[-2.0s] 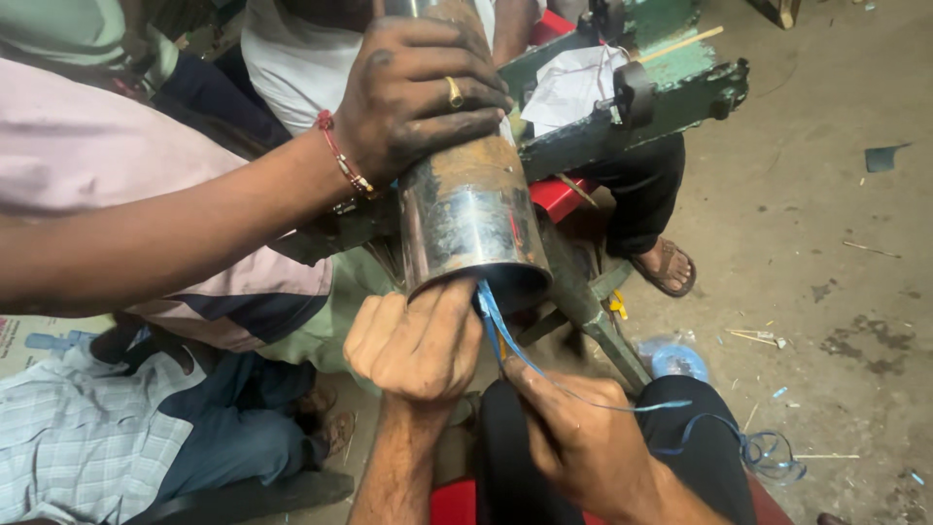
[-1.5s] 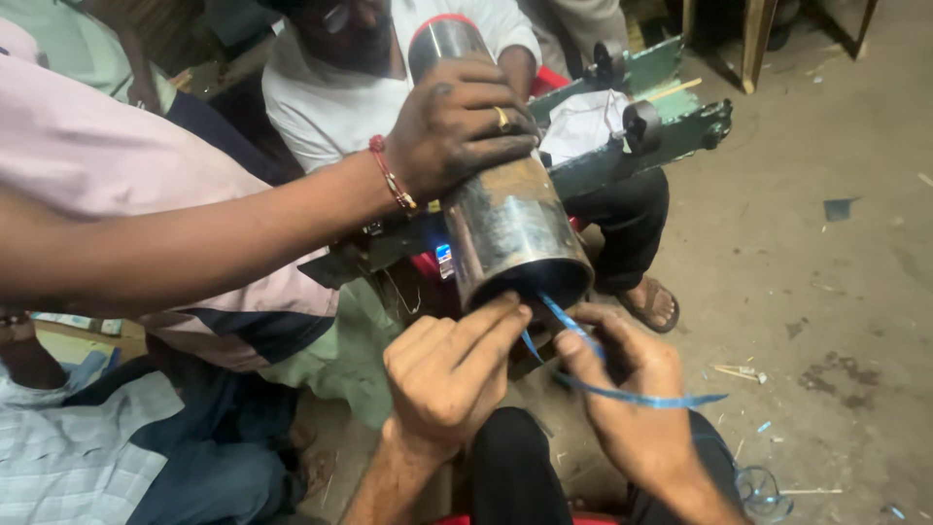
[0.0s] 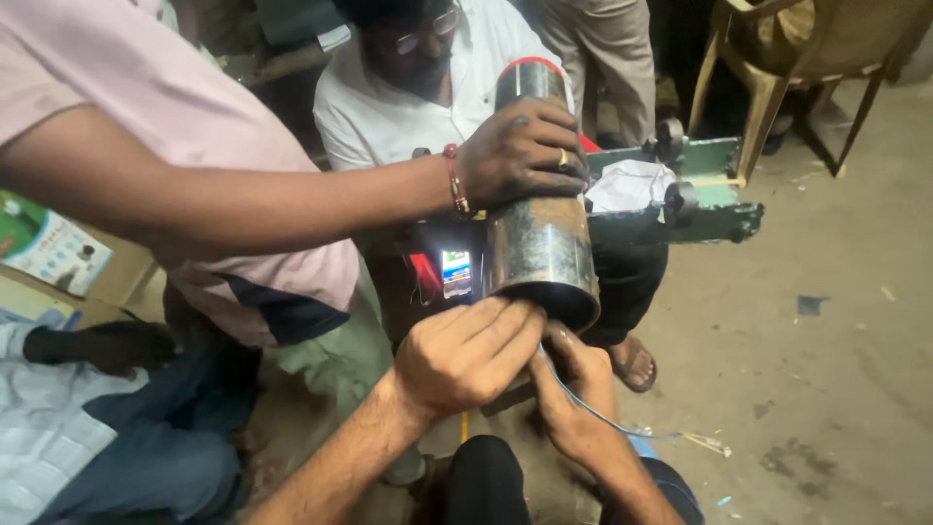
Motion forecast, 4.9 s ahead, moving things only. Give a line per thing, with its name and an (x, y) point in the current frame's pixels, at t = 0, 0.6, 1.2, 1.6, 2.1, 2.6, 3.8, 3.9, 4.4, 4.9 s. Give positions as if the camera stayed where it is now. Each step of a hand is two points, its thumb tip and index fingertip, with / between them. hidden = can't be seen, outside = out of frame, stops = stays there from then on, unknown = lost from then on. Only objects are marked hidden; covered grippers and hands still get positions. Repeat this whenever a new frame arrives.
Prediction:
blue plastic strip: (563, 385) (554, 359) (492, 366) (575, 403) (632, 322) (624, 325) (617, 330) (616, 326) (634, 307) (641, 296)
left hand: (520, 337)/(532, 307) (511, 324)/(520, 299) (478, 344)/(491, 326) (542, 382)/(563, 357) (580, 350)/(599, 319) (568, 313)/(576, 289) (582, 382)/(559, 320) (583, 376)/(560, 318) (595, 365)/(589, 306) (590, 377)/(596, 316)
right hand: (531, 349)/(528, 328) (521, 372)/(518, 354) (517, 363)/(520, 319) (562, 356)/(561, 329) (596, 338)/(585, 330) (601, 333)/(591, 322) (603, 349)/(595, 319) (599, 350)/(594, 319) (596, 339)/(592, 310) (605, 333)/(601, 307)

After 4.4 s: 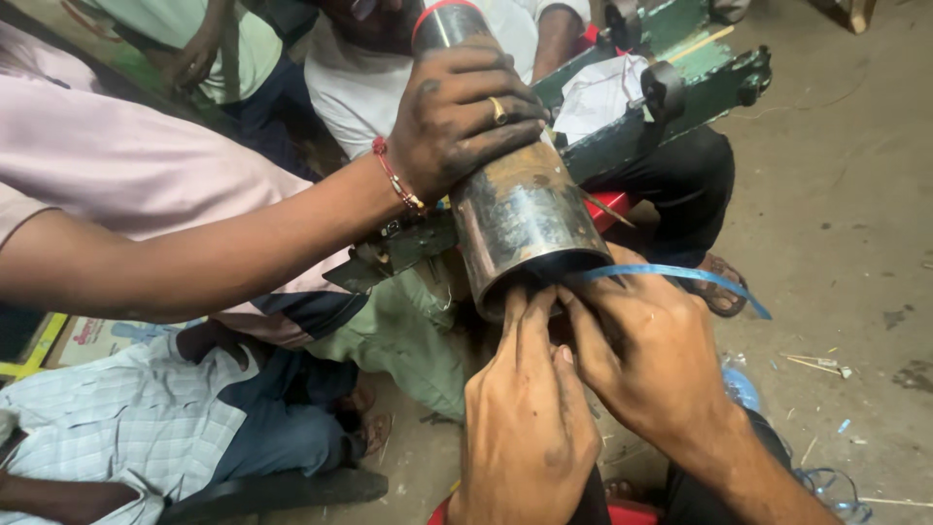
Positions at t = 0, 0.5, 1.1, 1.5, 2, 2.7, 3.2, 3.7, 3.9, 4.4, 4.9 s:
blue plastic strip: (612, 271) (620, 256) (636, 280) (625, 268) (623, 259) (628, 222) (621, 275) (645, 265) (647, 288) (647, 299) (590, 292)
left hand: (564, 350)/(550, 283) (568, 358)/(564, 291) (570, 331)/(543, 260) (557, 315)/(533, 297) (539, 335)/(521, 271) (605, 275)/(588, 241) (582, 378)/(545, 293) (580, 364)/(562, 283) (570, 364)/(546, 284) (577, 321)/(568, 268) (570, 312)/(571, 289)
right hand: (578, 311)/(569, 279) (589, 302)/(581, 273) (587, 291)/(594, 269) (577, 302)/(577, 277) (580, 295)/(574, 271) (577, 285)/(588, 265) (586, 281)/(586, 262) (599, 288)/(602, 267) (601, 289)/(600, 267) (600, 300)/(600, 279) (612, 310)/(612, 293)

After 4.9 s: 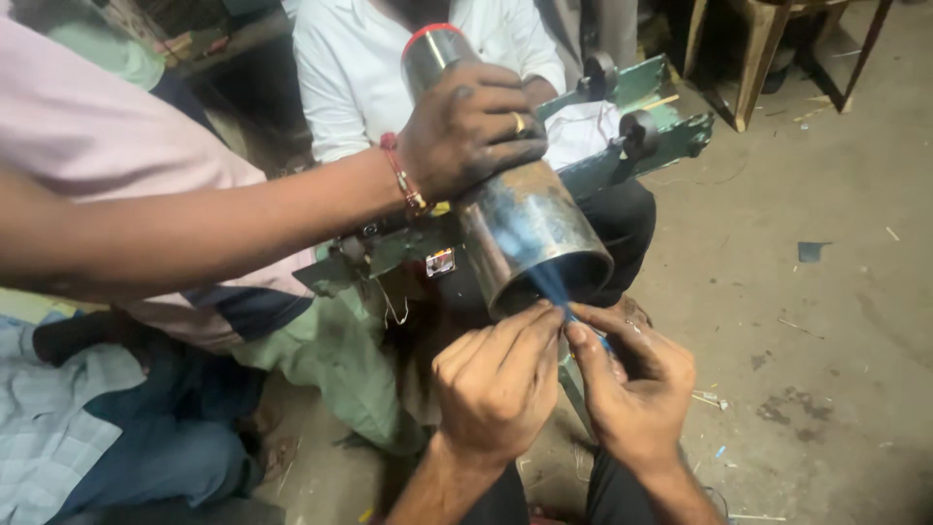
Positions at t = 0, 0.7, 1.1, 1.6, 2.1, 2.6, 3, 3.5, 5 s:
blue plastic strip: (564, 309) (585, 290) (597, 280) (594, 351) (590, 300) (563, 297) (552, 304) (545, 306) (536, 296)
left hand: (549, 325)/(555, 302) (559, 339)/(576, 290) (543, 327)/(544, 299) (535, 334)/(543, 298) (518, 341)/(526, 312) (518, 338)/(529, 310) (530, 334)/(528, 311) (529, 328)/(526, 306) (521, 297)/(504, 312)
right hand: (578, 328)/(578, 313) (577, 332)/(570, 318) (569, 326)/(569, 324) (561, 334)/(564, 318) (552, 337)/(547, 321) (559, 320)/(557, 306) (557, 319)/(556, 304) (555, 320)/(551, 309) (567, 358)/(548, 302)

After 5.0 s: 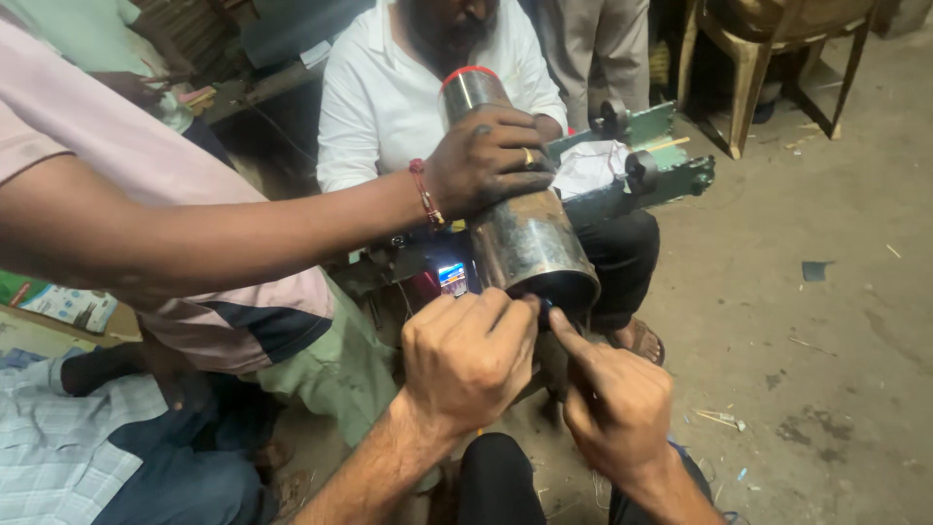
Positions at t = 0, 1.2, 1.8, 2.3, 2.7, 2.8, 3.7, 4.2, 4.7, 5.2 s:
blue plastic strip: (547, 308) (529, 293) (557, 335) (538, 352) (533, 329) (530, 320) (541, 346) (533, 346) (565, 350) (531, 355)
left hand: (534, 306)/(519, 321) (529, 329)/(533, 302) (509, 259)/(516, 261) (478, 248)/(483, 254) (494, 263)/(497, 264) (497, 264)/(499, 265) (515, 259)/(517, 263) (485, 381)/(496, 362) (520, 341)/(507, 276) (535, 311)/(517, 282)
right hand: (578, 368)/(558, 314) (574, 372)/(553, 323) (573, 370)/(548, 330) (572, 411)/(549, 366) (531, 355)/(521, 335) (524, 339)/(511, 338) (551, 368)/(538, 376) (610, 427)/(606, 385) (565, 352)/(560, 350) (546, 362)/(539, 353)

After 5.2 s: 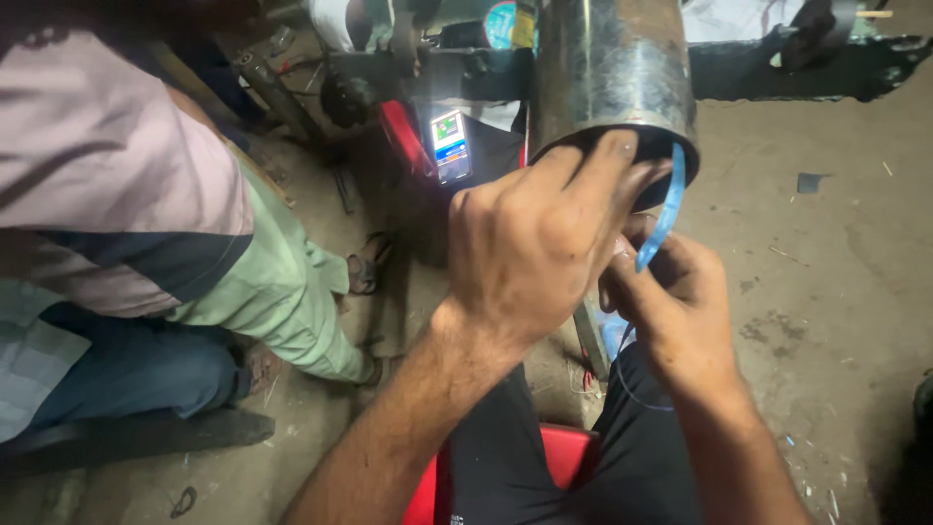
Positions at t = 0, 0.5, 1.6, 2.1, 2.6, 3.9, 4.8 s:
blue plastic strip: (659, 233) (637, 224) (664, 387) (657, 356) (650, 259) (629, 255) (576, 214)
left hand: (645, 179)/(629, 136) (563, 221)/(570, 180) unknown
right hand: (614, 250)/(598, 239) (628, 236)/(606, 231) (645, 215)/(638, 235) (669, 212)/(672, 240) (651, 243)/(628, 217) (611, 191)/(610, 194) (591, 234)/(592, 221)

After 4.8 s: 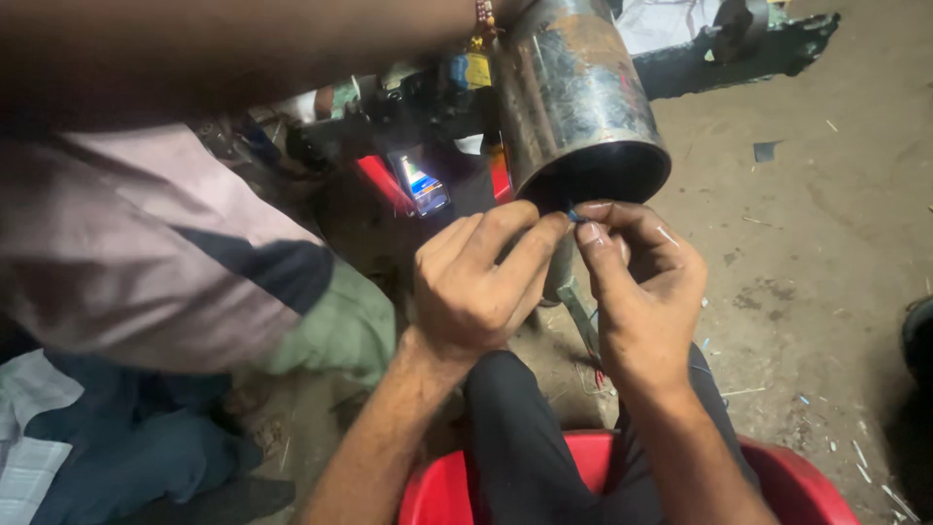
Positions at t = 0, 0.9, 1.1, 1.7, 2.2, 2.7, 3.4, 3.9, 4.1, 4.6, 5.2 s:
blue plastic strip: (573, 216) (597, 220) (594, 231) (597, 207) (600, 206) (598, 226) (648, 111) (608, 160) (567, 226) (584, 233) (618, 225)
left hand: (548, 239)/(557, 217) (589, 228)/(587, 217) (587, 264)/(582, 249) (604, 229)/(591, 220) (571, 195)/(564, 211) (662, 281)/(662, 270) (575, 201)/(580, 173) (528, 170)/(523, 171) (518, 160)/(513, 165) (526, 171)/(521, 176) (548, 146)/(539, 148)
right hand: (585, 233)/(582, 221) (606, 227)/(590, 222) (615, 231)/(612, 217) (620, 215)/(614, 200) (611, 288)/(608, 228) (625, 269)/(622, 238) (620, 242)/(621, 214) (616, 277)/(609, 236) (620, 290)/(608, 254) (638, 285)/(630, 260) (675, 272)/(661, 255)

